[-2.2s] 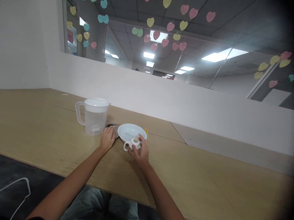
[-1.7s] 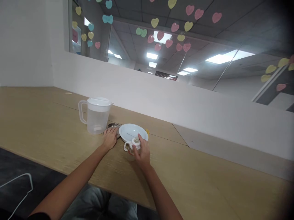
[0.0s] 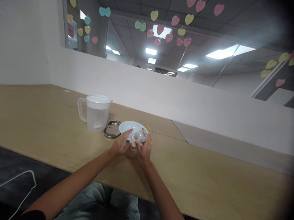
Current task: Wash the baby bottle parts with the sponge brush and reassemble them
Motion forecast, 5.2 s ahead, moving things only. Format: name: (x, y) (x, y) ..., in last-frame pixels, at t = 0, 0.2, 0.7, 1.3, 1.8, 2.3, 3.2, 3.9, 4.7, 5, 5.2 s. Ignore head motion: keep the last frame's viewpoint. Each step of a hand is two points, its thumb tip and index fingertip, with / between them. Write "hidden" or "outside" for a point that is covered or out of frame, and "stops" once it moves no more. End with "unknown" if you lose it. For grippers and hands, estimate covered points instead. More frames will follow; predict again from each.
clear dome bottle cap: (140, 136) (137, 136) (136, 137) (136, 137) (136, 137) (136, 137) (136, 137) (151, 134) (144, 135) (143, 135) (142, 134)
left hand: (131, 144)/(132, 131) (131, 144)/(133, 132) (132, 143)/(134, 134) (132, 142)/(135, 137) (132, 141)/(135, 138) (132, 142)/(135, 138) (137, 151)/(135, 135) stops
right hand: (137, 140)/(143, 131) (134, 141)/(138, 133) (134, 141)/(137, 135) (135, 141)/(137, 136) (135, 141)/(137, 136) (134, 142)/(137, 137) (136, 140)/(137, 136) (147, 139)/(151, 130) (144, 136)/(149, 129) (142, 135)/(143, 131) (142, 136)/(143, 131)

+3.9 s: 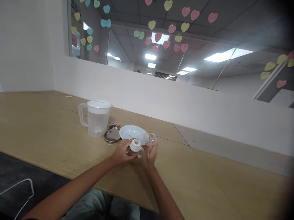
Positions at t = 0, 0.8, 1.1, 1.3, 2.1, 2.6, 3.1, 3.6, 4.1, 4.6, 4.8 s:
clear dome bottle cap: (151, 139) (145, 140) (143, 139) (143, 139) hidden hidden hidden hidden hidden hidden hidden
right hand: (147, 143)/(151, 135) (144, 140)/(150, 133) (143, 139)/(144, 136) (142, 140)/(143, 135) (145, 138)/(141, 137) (141, 142)/(140, 140) (135, 145)/(137, 140) (138, 143)/(136, 138) (140, 143)/(144, 133) (136, 144)/(138, 138) (142, 141)/(141, 138)

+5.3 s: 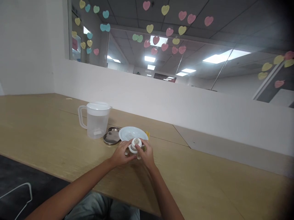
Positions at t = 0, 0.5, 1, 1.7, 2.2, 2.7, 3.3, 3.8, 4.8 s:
white screw ring with nipple: (136, 143) (145, 137) (156, 135) (150, 136) (141, 140) (140, 140) (140, 140) (141, 140) (143, 142)
right hand: (137, 144)/(137, 139) (145, 138)/(142, 136) (159, 137)/(152, 133) (151, 136)/(149, 134) (140, 141)/(140, 136) (140, 141)/(141, 135) (140, 141)/(138, 138) (141, 140)/(140, 136) (144, 140)/(144, 138)

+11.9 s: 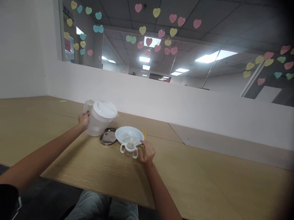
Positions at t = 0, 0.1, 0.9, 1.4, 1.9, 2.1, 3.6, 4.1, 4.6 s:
clear plastic pitcher with white lid: (101, 119) (104, 117) (110, 118) (111, 119) (112, 120) (112, 120) hidden (95, 120) (94, 121)
left hand: (89, 112)/(90, 113) (93, 109)/(93, 112) (104, 107)/(102, 108) (107, 107)/(106, 108) (108, 107)/(108, 106) (109, 108)/(109, 107) unknown
right hand: (139, 147)/(138, 142) (134, 150)/(135, 142) (138, 146)/(138, 139) (139, 145)/(137, 139) (139, 144)/(138, 139) (139, 144)/(138, 139) (139, 143)/(137, 139) (139, 143)/(138, 139) (149, 140)/(147, 137)

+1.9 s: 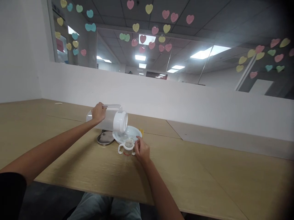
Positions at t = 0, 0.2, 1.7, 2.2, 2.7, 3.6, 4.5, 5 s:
clear plastic pitcher with white lid: (108, 120) (109, 120) hidden (91, 121) stops
right hand: (137, 142)/(135, 137) (137, 142)/(135, 137) (137, 141)/(135, 137) (137, 141)/(135, 137) (146, 137)/(145, 135) (140, 146)/(141, 147) (140, 146)/(141, 145) (140, 146)/(141, 145)

